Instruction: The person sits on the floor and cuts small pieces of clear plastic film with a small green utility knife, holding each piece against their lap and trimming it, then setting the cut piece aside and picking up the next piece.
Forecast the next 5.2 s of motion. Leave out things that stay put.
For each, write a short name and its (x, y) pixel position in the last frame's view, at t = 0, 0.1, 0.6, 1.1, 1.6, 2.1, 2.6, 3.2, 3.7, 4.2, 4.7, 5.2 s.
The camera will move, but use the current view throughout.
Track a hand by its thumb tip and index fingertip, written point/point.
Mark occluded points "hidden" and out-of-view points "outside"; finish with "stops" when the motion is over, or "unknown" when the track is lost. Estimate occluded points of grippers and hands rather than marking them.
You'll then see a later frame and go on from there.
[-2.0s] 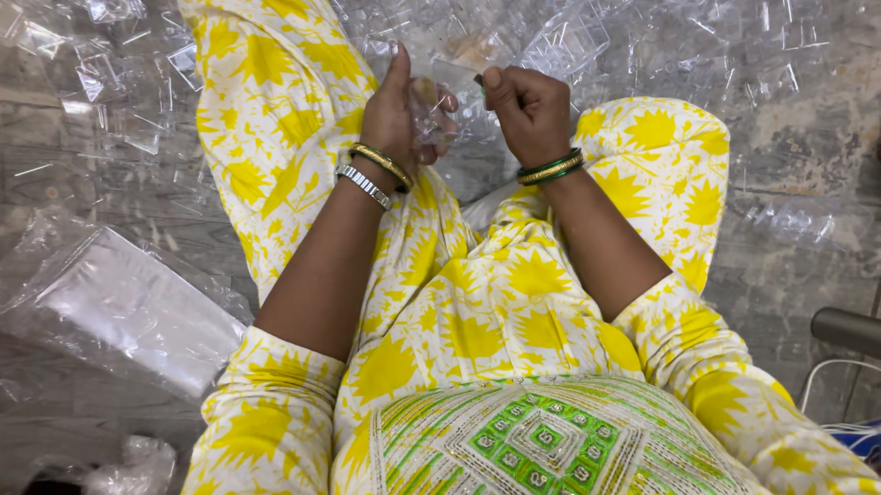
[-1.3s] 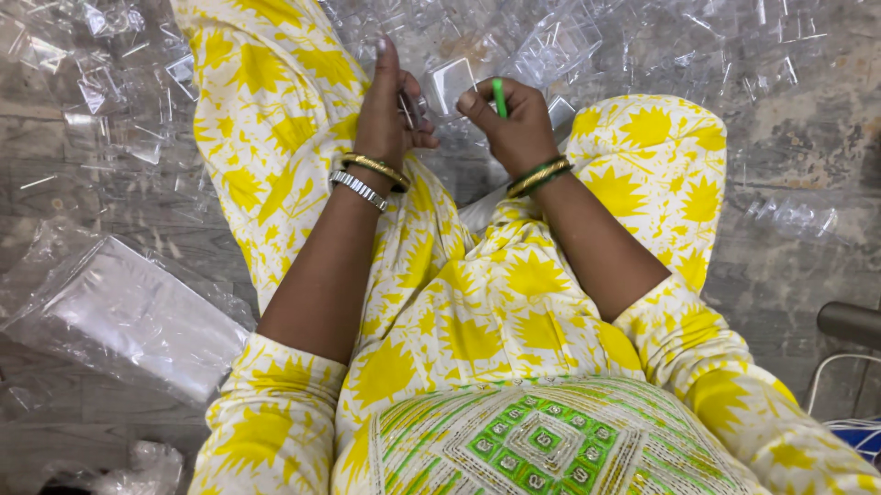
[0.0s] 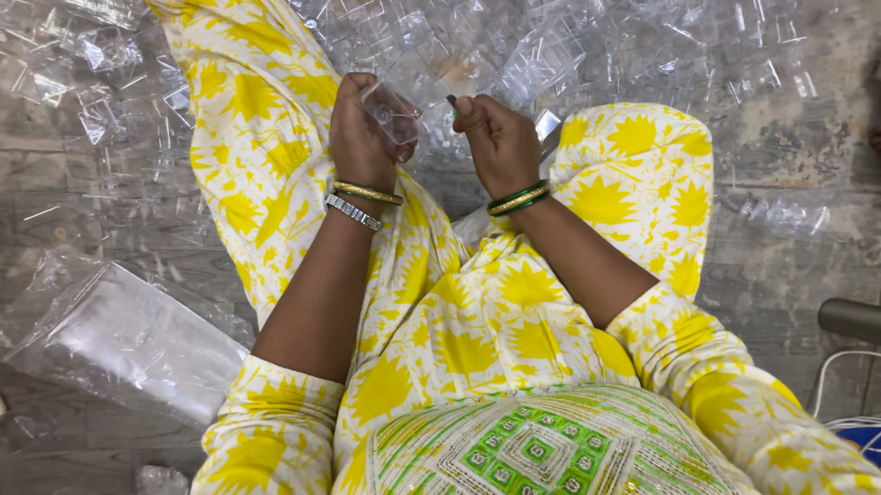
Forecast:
green utility knife: (456, 111) (454, 107) (479, 130) (542, 86) (530, 102) (516, 112) (476, 113) (450, 112) (450, 138) (508, 119) (489, 123) (452, 118)
small clear plastic piece: hidden hidden hidden hidden (452, 95) (443, 115) (428, 131) (407, 124) (407, 113) (447, 111) (408, 121) (413, 111)
left hand: (354, 82)/(378, 84) (357, 87)/(376, 83) (341, 81)/(365, 84) (408, 158)/(390, 114) (416, 104)/(422, 86) (408, 90)/(433, 109) (402, 78)/(411, 120) (351, 75)/(375, 102) (352, 76)/(373, 98) (425, 83)/(437, 106) (365, 80)/(382, 90) (366, 82)/(380, 79)
right hand: (462, 101)/(459, 123) (459, 103)/(460, 127) (447, 136)/(447, 122) (528, 82)/(545, 72) (496, 91)/(502, 80) (474, 107)/(484, 114) (481, 100)/(488, 113) (453, 108)/(461, 132) (458, 117)/(450, 155) (475, 105)/(486, 104) (455, 119)/(459, 130) (457, 113)/(457, 128)

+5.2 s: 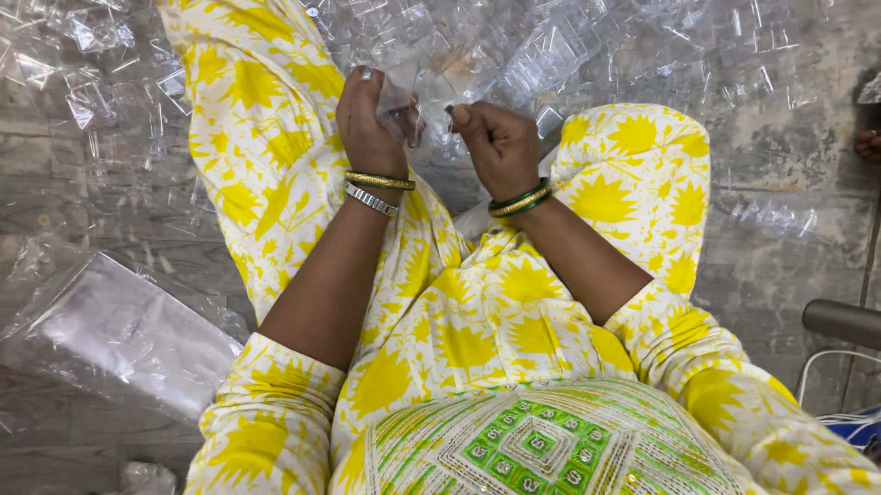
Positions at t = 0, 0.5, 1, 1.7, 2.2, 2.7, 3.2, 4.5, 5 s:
green utility knife: (453, 115) (506, 112) (480, 141) (578, 77) (499, 132) (471, 129) (522, 120) (492, 129) (518, 104)
small clear plastic piece: hidden hidden hidden hidden hidden hidden (423, 116) (420, 91) (441, 113)
left hand: (367, 76)/(381, 74) (370, 71)/(387, 79) (408, 82)/(392, 86) (415, 84)/(402, 73) (389, 72)/(388, 76) (400, 82)/(397, 82) (390, 78)/(411, 97) (386, 75)/(390, 65) (400, 64)/(412, 94)
right hand: (459, 110)/(457, 125) (478, 107)/(472, 121) (453, 118)/(443, 121) (559, 53)/(569, 39) (519, 146)/(520, 143) (476, 143)/(478, 119) (478, 110)/(486, 91) (473, 93)/(462, 121) (471, 100)/(477, 96)

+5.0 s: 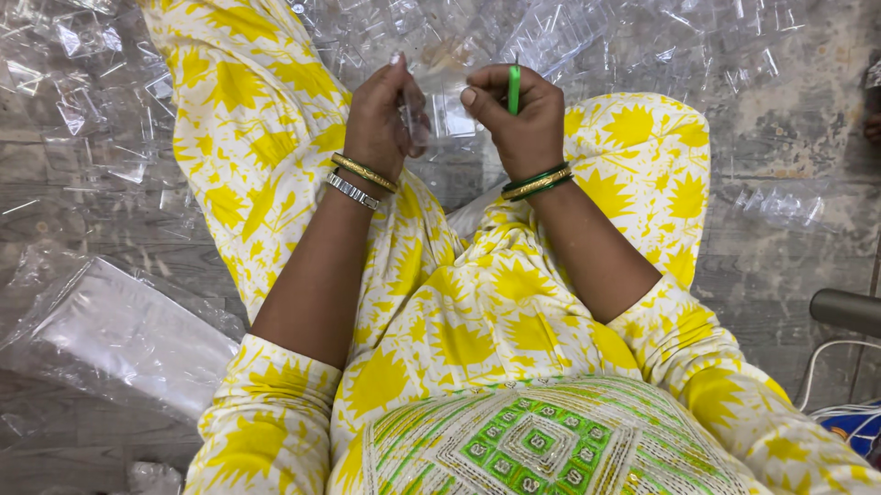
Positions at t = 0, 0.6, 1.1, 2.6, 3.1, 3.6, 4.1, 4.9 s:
green utility knife: (513, 96) (468, 92) (493, 106) (464, 139) (447, 154) (464, 146) (478, 135) (479, 140)
small clear plastic piece: (435, 107) (418, 108) (416, 92) (403, 112) (402, 148) (410, 127) (423, 115) (421, 132)
left hand: (392, 58)/(405, 89) (390, 64)/(403, 106) (358, 55)/(388, 82) (339, 61)/(404, 66) (372, 106)/(426, 100) (395, 77)/(410, 68) (400, 76)/(421, 68) (379, 58)/(447, 77)
right hand: (465, 93)/(471, 89) (477, 82)/(467, 103) (458, 105)/(462, 88) (418, 148)/(417, 133) (414, 159)/(417, 155) (423, 151)/(415, 135) (429, 143)/(445, 139) (457, 110)/(448, 112)

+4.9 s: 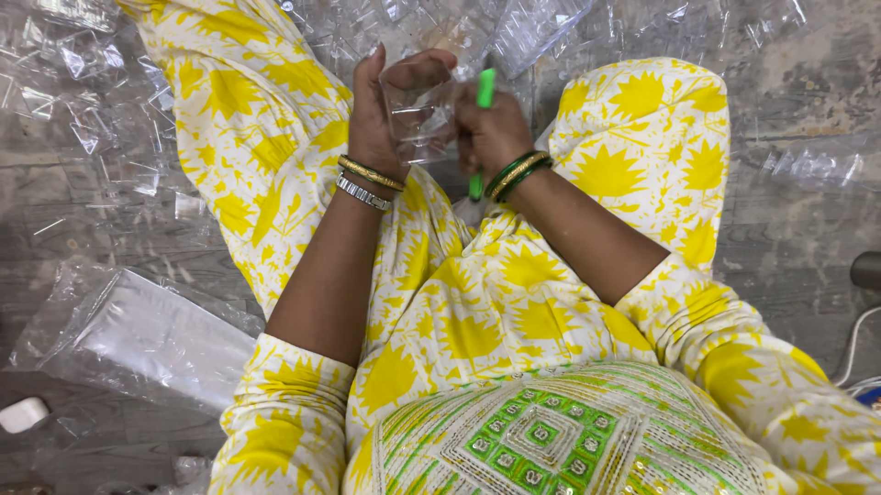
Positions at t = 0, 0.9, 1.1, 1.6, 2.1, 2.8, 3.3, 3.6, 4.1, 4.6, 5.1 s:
green utility knife: (482, 124) (493, 93) (496, 83) (499, 96) (492, 98) (499, 84) (496, 91) (493, 91) (486, 94) (506, 71) (510, 83)
small clear plastic piece: (421, 121) (436, 93) (442, 87) (444, 94) (443, 94) (444, 91) (444, 90) (442, 90) (440, 89) (444, 77) (448, 57)
left hand: (371, 49)/(444, 61) (409, 85)/(414, 86) (416, 92)/(421, 80) (417, 98)/(431, 76) (434, 110)/(430, 103) (418, 92)/(427, 77) (432, 102)/(418, 104) (422, 94)/(412, 90) (414, 86)/(418, 102) (409, 74)/(417, 95) (407, 78)/(416, 79)
right hand: (457, 94)/(448, 97) (448, 86)/(475, 94) (450, 81)/(477, 87) (453, 92)/(480, 92) (449, 93)/(482, 93) (455, 81)/(483, 88) (453, 85)/(484, 91) (450, 84)/(479, 89) (451, 89)/(478, 83) (465, 64)/(479, 79) (480, 49)/(473, 74)

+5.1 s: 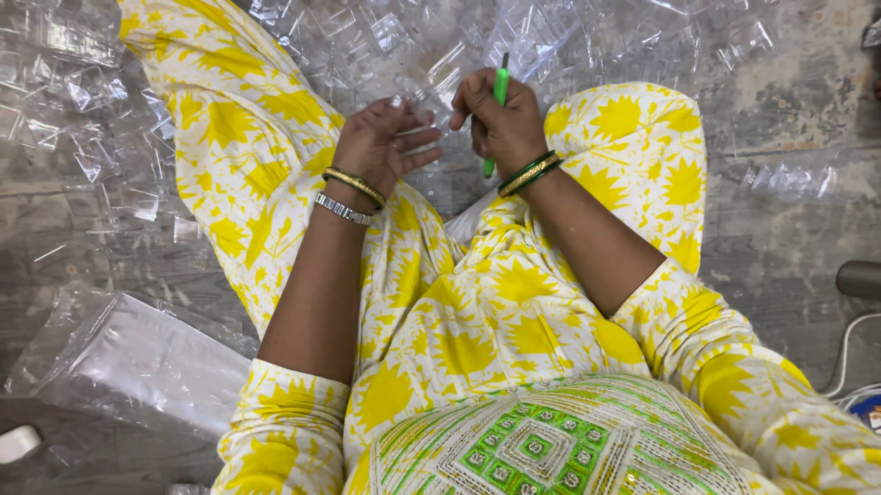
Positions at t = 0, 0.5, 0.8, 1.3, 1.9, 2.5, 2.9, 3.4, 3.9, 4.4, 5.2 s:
green utility knife: (497, 110) (499, 103) (568, 48) (563, 69) (450, 128) (466, 153) (466, 153) (466, 153) (466, 153) (464, 107) (456, 111)
stack of clear plastic pieces: (530, 36) (530, 36) (530, 36) (530, 36) (530, 36) (536, 44) (838, 141) (828, 219) (820, 229) stops
small clear plastic piece: (438, 85) (424, 120) hidden hidden hidden hidden hidden hidden hidden hidden hidden
small clear plastic piece: hidden hidden hidden hidden (340, 71) (366, 134) (380, 135) (410, 141) (417, 127) (423, 116) (409, 143)
left hand: (399, 106)/(408, 106) (386, 100)/(390, 135) (379, 105)/(376, 109) (376, 86)/(327, 30) (347, 92)/(326, 60) (365, 124)/(357, 101) (365, 122)/(368, 101) (390, 112)/(412, 113) (389, 99)/(421, 109) (376, 89)/(430, 107) (370, 86)/(398, 111)
right hand: (469, 78)/(462, 101) (459, 91)/(458, 95) (532, 29)/(545, 29) (519, 47)/(553, 22) (440, 137)/(464, 105) (487, 60)/(537, 31) (760, 143)/(822, 126) (767, 214)/(819, 201) (613, 149)/(618, 138) (469, 114)/(473, 101) (446, 111)/(437, 104)

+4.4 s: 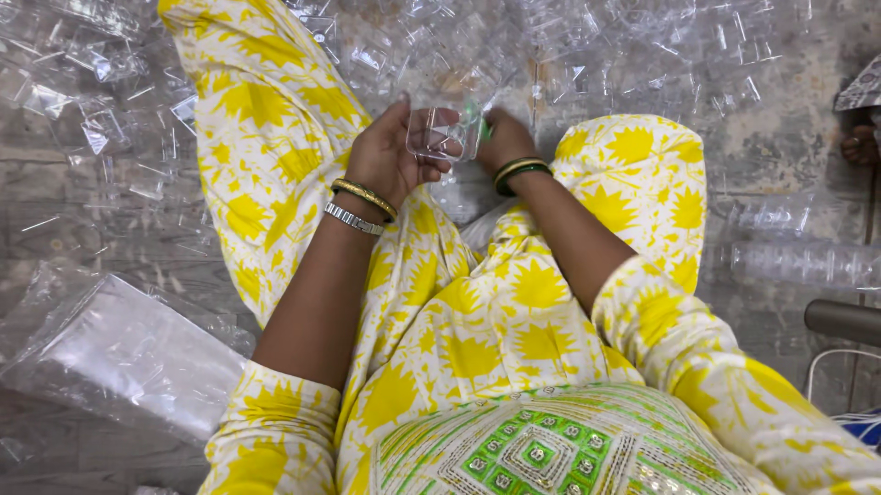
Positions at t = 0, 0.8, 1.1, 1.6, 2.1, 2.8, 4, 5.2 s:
green utility knife: (480, 124) (488, 122) (490, 121) (474, 144) (449, 126) (449, 168) (504, 92) (536, 118)
small clear plastic piece: (443, 127) (430, 150) (425, 157) (427, 151) (402, 131) (411, 113) (449, 159) (462, 173)
left hand: (403, 96)/(451, 119) (396, 93)/(419, 120) (400, 94)/(421, 142) (394, 96)/(411, 149) (330, 93)/(375, 126) (357, 82)/(365, 116) (430, 130)/(424, 132) (409, 80)/(426, 112)
right hand: (479, 131)/(484, 120) (469, 123)/(459, 116) (493, 120)/(484, 139) (469, 143)/(502, 156) (453, 125)/(462, 156) (449, 132)/(444, 187) (478, 100)/(490, 93) (495, 107)/(499, 123)

